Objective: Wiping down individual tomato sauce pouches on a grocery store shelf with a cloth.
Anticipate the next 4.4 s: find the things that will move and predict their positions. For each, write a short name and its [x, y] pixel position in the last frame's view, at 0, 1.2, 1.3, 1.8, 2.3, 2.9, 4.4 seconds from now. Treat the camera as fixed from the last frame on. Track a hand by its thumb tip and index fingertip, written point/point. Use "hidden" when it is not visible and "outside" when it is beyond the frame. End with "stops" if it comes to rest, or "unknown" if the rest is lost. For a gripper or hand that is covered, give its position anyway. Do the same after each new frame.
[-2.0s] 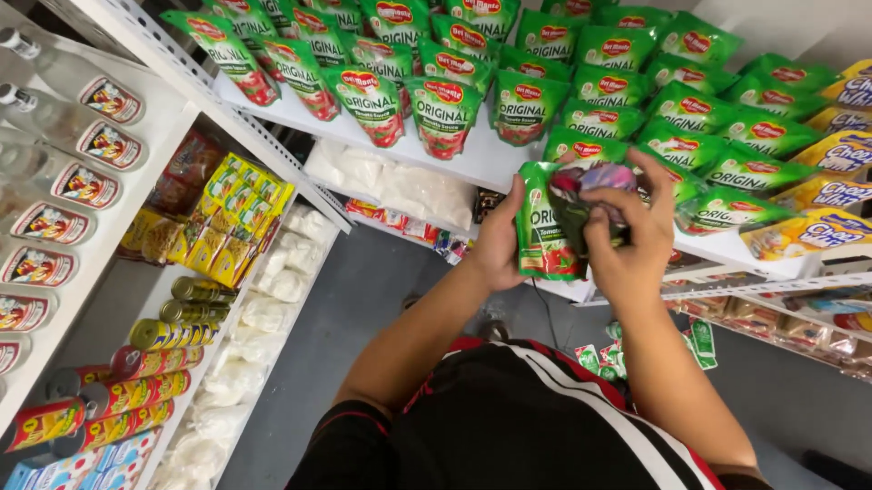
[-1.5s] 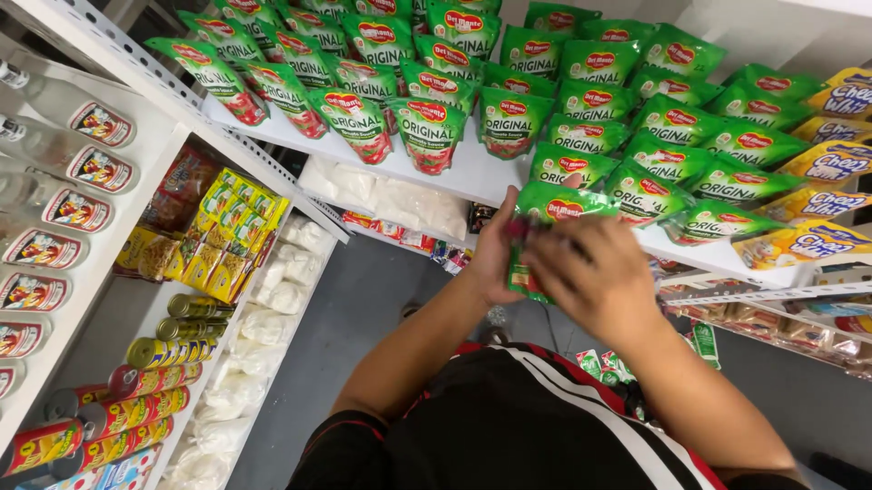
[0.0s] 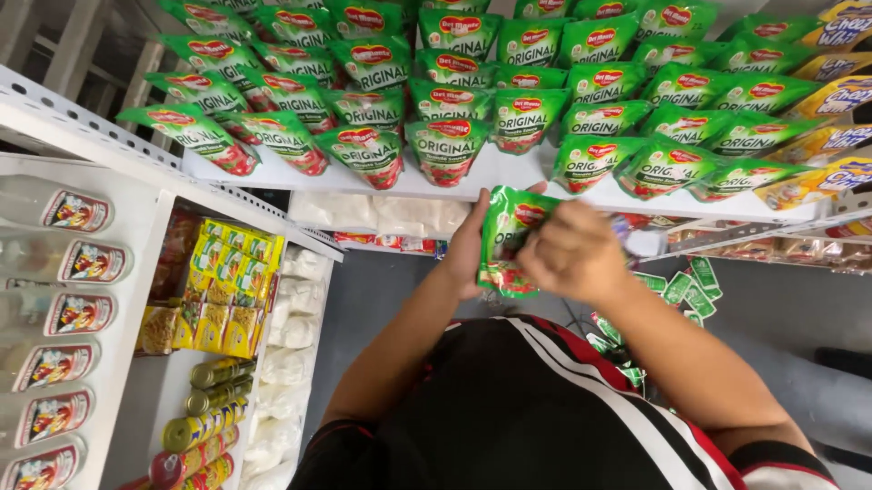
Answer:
green tomato sauce pouch: [518, 242] [477, 244] [480, 246] [506, 255] [523, 256] [518, 255] [523, 239]
dark patterned cloth: [529, 245] [436, 290] [466, 268] [512, 255] [539, 239] [505, 227] [492, 268]
left hand: [479, 189]/[537, 183] [448, 182]/[501, 183] [441, 185]/[509, 192] [462, 196]/[531, 199] [491, 199]/[549, 209] [496, 194]/[555, 204] [487, 201]/[539, 196]
right hand: [527, 230]/[548, 260] [427, 285]/[454, 318] [478, 255]/[503, 290] [529, 238]/[552, 275] [561, 212]/[577, 259] [523, 210]/[546, 252] [491, 267]/[516, 293]

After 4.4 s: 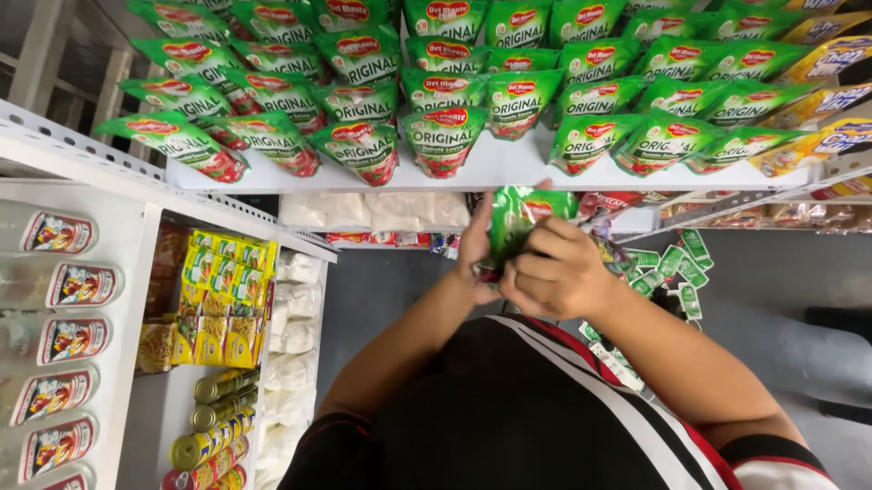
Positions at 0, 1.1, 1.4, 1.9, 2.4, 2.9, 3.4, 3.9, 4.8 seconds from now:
green tomato sauce pouch: [526, 229] [523, 244] [520, 231] [521, 220] [522, 217] [509, 224] [509, 231] [501, 233] [567, 227]
dark patterned cloth: [501, 261] [554, 232] [517, 285] [528, 283] [575, 252] [572, 259] [565, 271] [555, 268] [543, 288]
left hand: [487, 192]/[539, 184] [483, 183]/[548, 192] [515, 217]/[536, 214] [487, 188]/[526, 190] [492, 198]/[494, 178] [485, 214]/[467, 181] [484, 220]/[473, 190] [477, 218]/[467, 193] [539, 213]/[577, 181]
right hand: [501, 261]/[527, 285] [575, 209]/[592, 250] [526, 274]/[547, 305] [543, 270]/[556, 304] [593, 237]/[601, 272] [570, 250]/[571, 288] [576, 222]/[589, 262] [565, 219]/[583, 260] [553, 248]/[573, 293]

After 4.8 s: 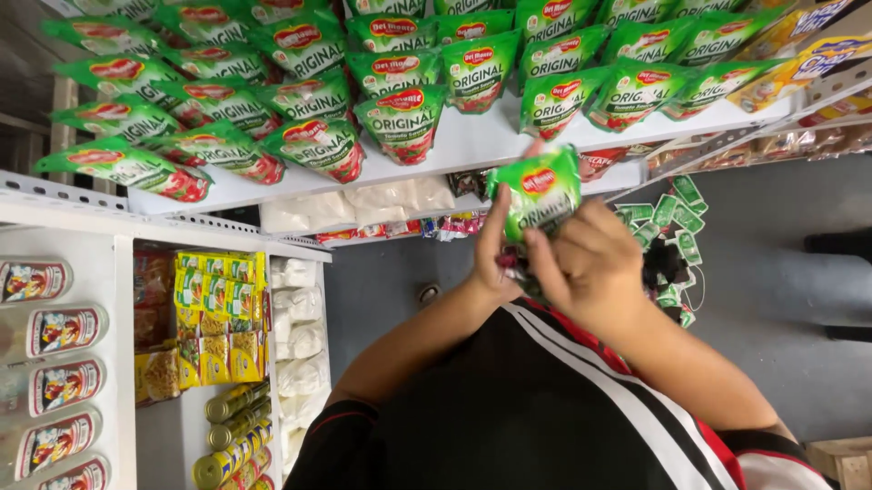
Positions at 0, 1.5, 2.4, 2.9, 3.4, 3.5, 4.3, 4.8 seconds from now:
green tomato sauce pouch: [538, 201] [607, 217] [607, 210] [622, 200] [562, 206] [545, 204] [510, 216] [512, 215]
dark patterned cloth: [520, 268] [635, 200] [609, 218] [600, 282] [537, 285] [541, 284] [496, 264] [508, 264]
left hand: [507, 191]/[542, 152] [592, 186]/[605, 171] [565, 199]/[597, 185] [583, 179]/[604, 150] [523, 177]/[544, 145] [508, 177]/[530, 147] [494, 204]/[517, 199] [494, 192]/[522, 175]
right hand: [524, 226]/[551, 269] [651, 140]/[643, 191] [604, 186]/[650, 208] [589, 266]/[626, 278] [531, 271]/[564, 283] [530, 255]/[573, 274] [507, 229]/[523, 260] [519, 244]/[529, 269]

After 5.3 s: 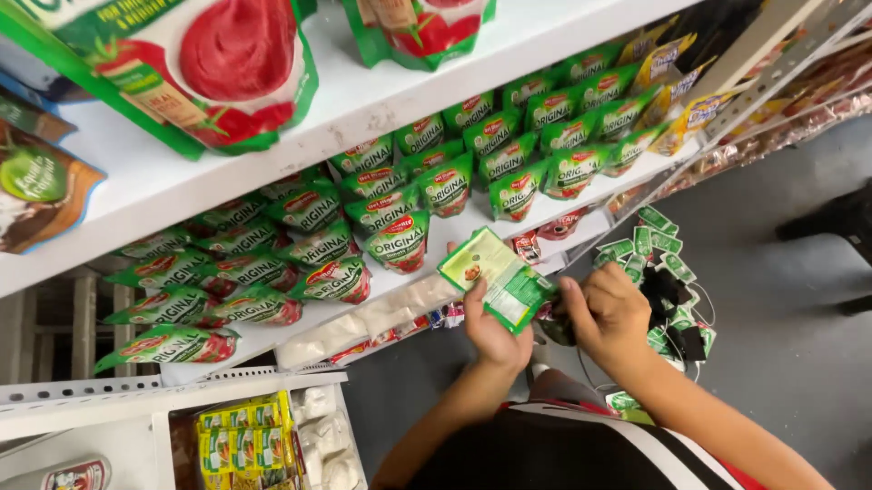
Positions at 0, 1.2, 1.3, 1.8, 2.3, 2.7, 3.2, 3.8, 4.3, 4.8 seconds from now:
green tomato sauce pouch: [497, 279] [478, 312] [471, 307] [499, 301] [505, 281] [577, 295] [592, 297] [563, 283] [538, 290] [548, 290]
dark patterned cloth: [556, 321] [557, 344] [538, 370] [572, 346] [625, 314] [580, 251] [590, 293] [584, 343] [564, 313] [577, 275]
left hand: [463, 270]/[467, 244] [461, 330]/[450, 286] [448, 320]/[451, 277] [471, 313]/[466, 257] [496, 308]/[465, 245] [521, 283]/[569, 267] [540, 272]/[585, 263] [515, 261]/[552, 258] [490, 269]/[511, 232] [505, 258]/[536, 239]
right hand: [563, 279]/[576, 314] [563, 271]/[551, 313] [545, 304]/[537, 352] [596, 292]/[573, 339] [671, 263]/[655, 309] [599, 205]/[618, 247] [600, 248]/[632, 283] [575, 309]/[618, 336] [559, 282]/[600, 302] [581, 235]/[617, 265]

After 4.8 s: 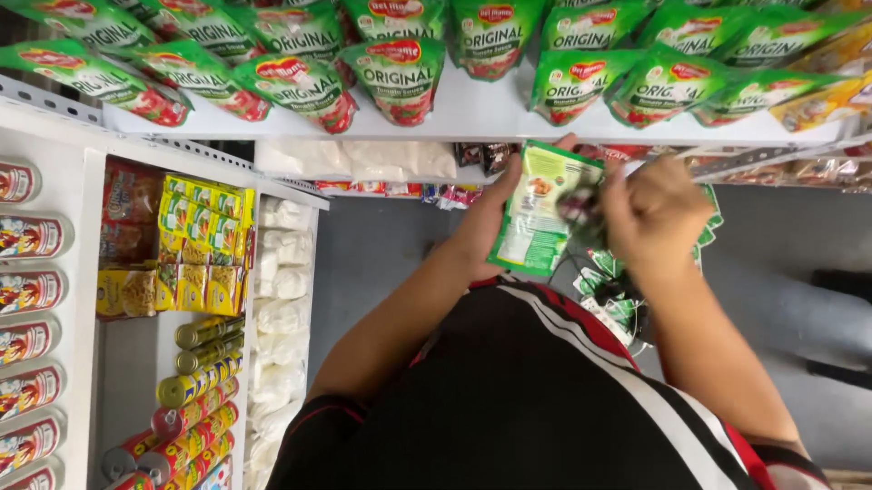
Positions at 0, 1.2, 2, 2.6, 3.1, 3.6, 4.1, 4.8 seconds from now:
green tomato sauce pouch: [544, 210] [555, 223] [538, 227] [532, 221] [536, 221] [552, 237] [562, 233] [571, 204]
dark patterned cloth: [583, 208] [504, 298] [539, 233] [538, 284] [564, 249] [591, 198] [588, 193] [528, 283]
left hand: [516, 151]/[565, 147] [532, 178]/[568, 192] [492, 181]/[539, 183] [486, 152]/[546, 169] [494, 145]/[554, 163] [518, 187]/[567, 197] [525, 172]/[583, 199] [524, 147]/[590, 119]
right hand: [615, 163]/[634, 218] [498, 274]/[539, 309] [561, 191]/[592, 245] [558, 248]/[581, 295] [593, 210]/[619, 262] [635, 148]/[641, 206] [621, 141]/[637, 198] [532, 272]/[554, 297]

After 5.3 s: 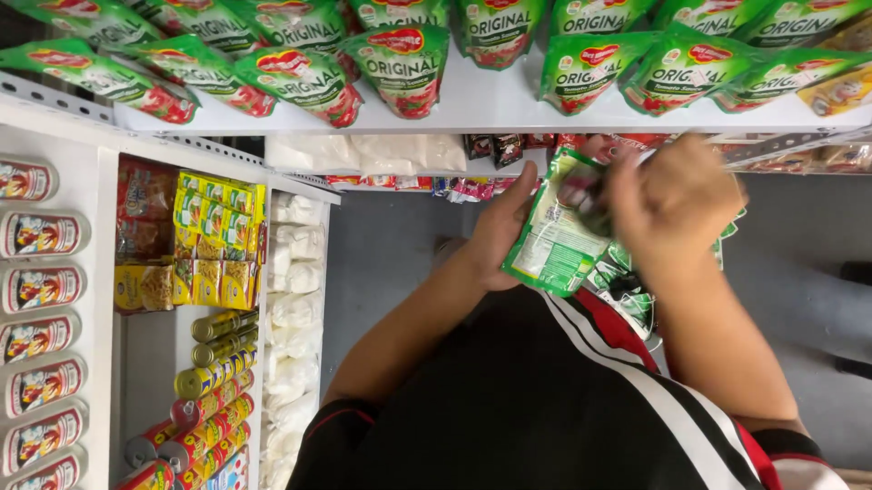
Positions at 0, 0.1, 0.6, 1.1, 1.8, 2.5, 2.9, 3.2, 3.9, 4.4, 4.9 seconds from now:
green tomato sauce pouch: [561, 226] [560, 230] [556, 219] [555, 201] [535, 204] [585, 199] [586, 180] [561, 196] [541, 193] [550, 195] [577, 177]
dark patterned cloth: [587, 195] [580, 205] [525, 240] [532, 234] [591, 238] [549, 235] [550, 219] [576, 183] [532, 241] [564, 255] [569, 262]
left hand: [527, 167]/[587, 186] [533, 168]/[589, 188] [516, 177]/[572, 197] [521, 133]/[591, 162] [485, 137]/[554, 162] [545, 196]/[584, 178] [555, 228]/[560, 163] [549, 162]/[569, 165] [523, 162]/[551, 170] [518, 144]/[560, 160] [547, 135]/[589, 155]
right hand: [628, 147]/[647, 208] [614, 156]/[633, 217] [540, 203]/[573, 255] [548, 188]/[579, 243] [611, 189]/[624, 237] [551, 225]/[566, 242] [552, 217]/[565, 237] [598, 163]/[603, 194] [540, 222]/[561, 247] [574, 231]/[603, 270] [575, 231]/[608, 265]

